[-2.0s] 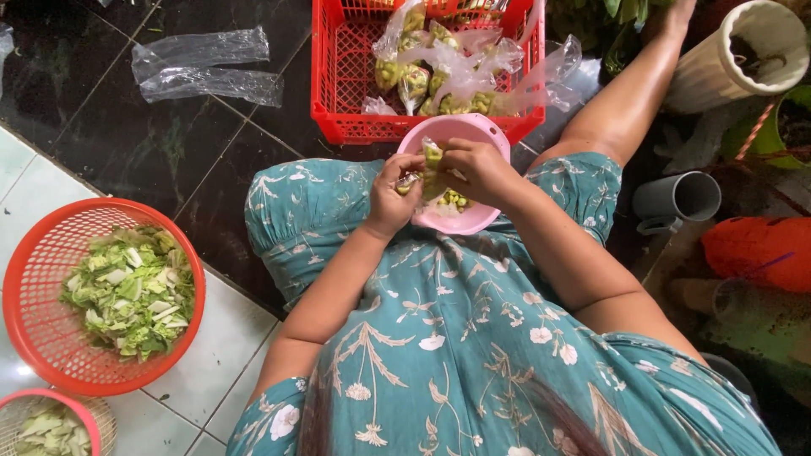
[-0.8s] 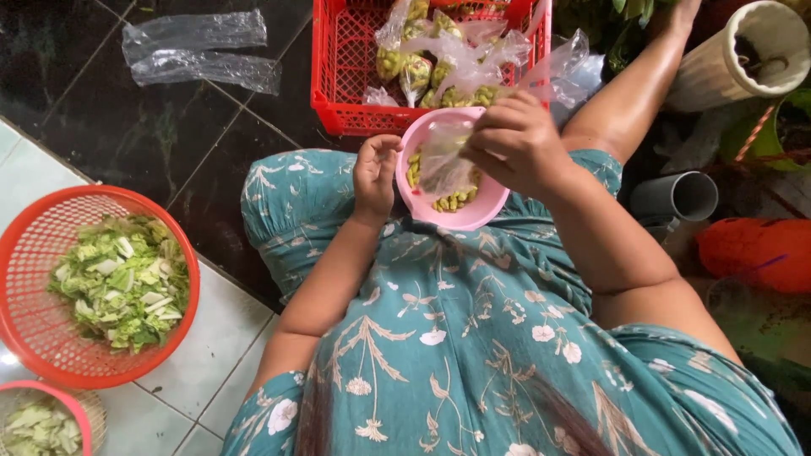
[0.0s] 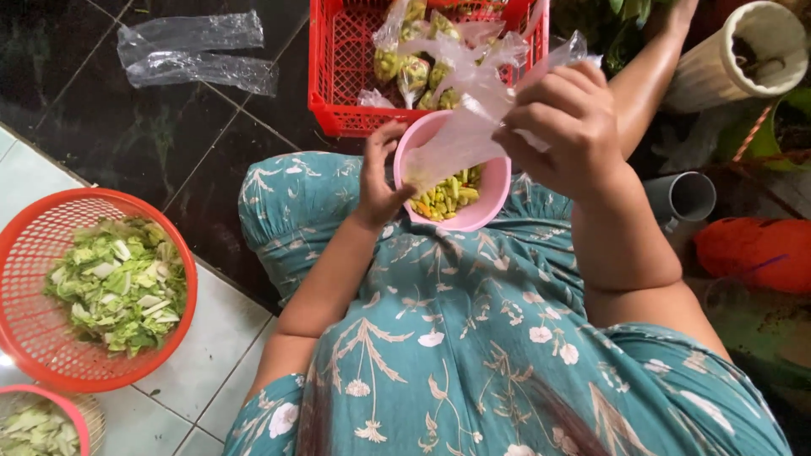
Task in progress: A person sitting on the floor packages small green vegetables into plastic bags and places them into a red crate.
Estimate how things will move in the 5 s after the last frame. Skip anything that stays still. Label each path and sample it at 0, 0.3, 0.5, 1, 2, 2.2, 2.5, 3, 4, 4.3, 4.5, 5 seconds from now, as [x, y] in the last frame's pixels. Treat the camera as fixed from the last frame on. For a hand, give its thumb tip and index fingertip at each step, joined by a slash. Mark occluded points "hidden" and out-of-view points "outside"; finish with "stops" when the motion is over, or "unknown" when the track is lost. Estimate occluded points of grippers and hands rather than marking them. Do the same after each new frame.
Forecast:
clear plastic bag of green chilies: [459, 137] [429, 155] [253, 96] [197, 85] [207, 81] stops
clear plastic bag of green chilies: [388, 53] [388, 53] [388, 53] [388, 53] [381, 108] [382, 103] [434, 149] [442, 152] [451, 164] [452, 167] [443, 165] [445, 154]
left hand: [416, 188]/[398, 126] [438, 142]/[430, 104] [277, 96]/[275, 83] [182, 107]/[178, 137] [351, 107]/[365, 82] [404, 128]/[351, 69] [445, 163]/[428, 115] [457, 172]/[438, 116] [463, 170]/[433, 117] [463, 169]/[434, 120] [463, 168]/[434, 120] [472, 197]/[412, 119]
right hand: [492, 127]/[512, 123] [448, 215]/[437, 133] [539, 93]/[575, 4] [453, 99]/[414, 42] [458, 207]/[464, 208] [456, 200]/[456, 159] [446, 135]/[434, 102] [435, 148]/[446, 135] [473, 113]/[479, 119] [481, 130]/[468, 137] [440, 177]/[446, 165] [467, 132]/[473, 139]

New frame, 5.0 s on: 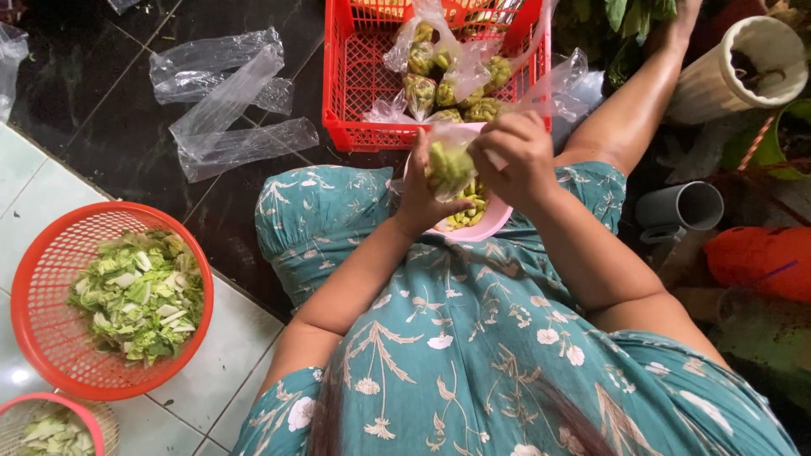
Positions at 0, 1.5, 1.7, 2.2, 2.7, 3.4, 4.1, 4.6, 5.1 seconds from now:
clear plastic bag of green chilies: [449, 165] [448, 144] [399, 116] [158, 124] [176, 148] stops
clear plastic bag of green chilies: [459, 86] [459, 86] [459, 86] [459, 86] [451, 84] [406, 137] [443, 176] [442, 159] [455, 174]
left hand: [476, 208]/[417, 132] [464, 160]/[466, 126] [419, 131]/[401, 93] [135, 113]/[157, 144] [398, 134]/[439, 132] [435, 153]/[367, 94] [455, 186]/[421, 131] [445, 181]/[428, 141] [455, 193]/[451, 156]
right hand: [470, 144]/[476, 151] [477, 163]/[491, 109] [561, 109]/[596, 58] [487, 123]/[491, 42] [492, 38]/[489, 27] [469, 178]/[467, 135] [438, 139]/[443, 136] [470, 112]/[467, 113] [481, 154]/[461, 138]

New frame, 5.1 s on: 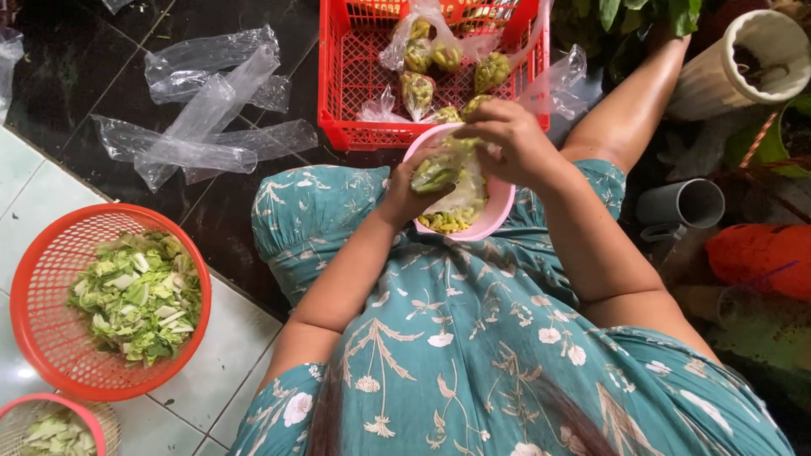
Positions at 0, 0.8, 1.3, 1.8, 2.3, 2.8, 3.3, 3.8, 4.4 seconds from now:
clear plastic bag of green chilies: [452, 171] [463, 160] [464, 148] [466, 141] [475, 134] [479, 130] [470, 181] [394, 166] [187, 126]
left hand: [452, 191]/[447, 153] [463, 199]/[446, 137] [463, 191]/[444, 139] [461, 189]/[444, 138] [465, 188]/[442, 137] [463, 193]/[433, 126] [470, 222]/[436, 121] [424, 148]/[447, 139] [171, 134]/[179, 171]
right hand: [478, 151]/[457, 135] [483, 134]/[496, 135] [482, 122]/[498, 127] [490, 120]/[500, 128] [509, 111]/[519, 121] [527, 104]/[540, 109] [504, 163]/[517, 175] [505, 233]/[537, 168] [562, 165]/[579, 129]

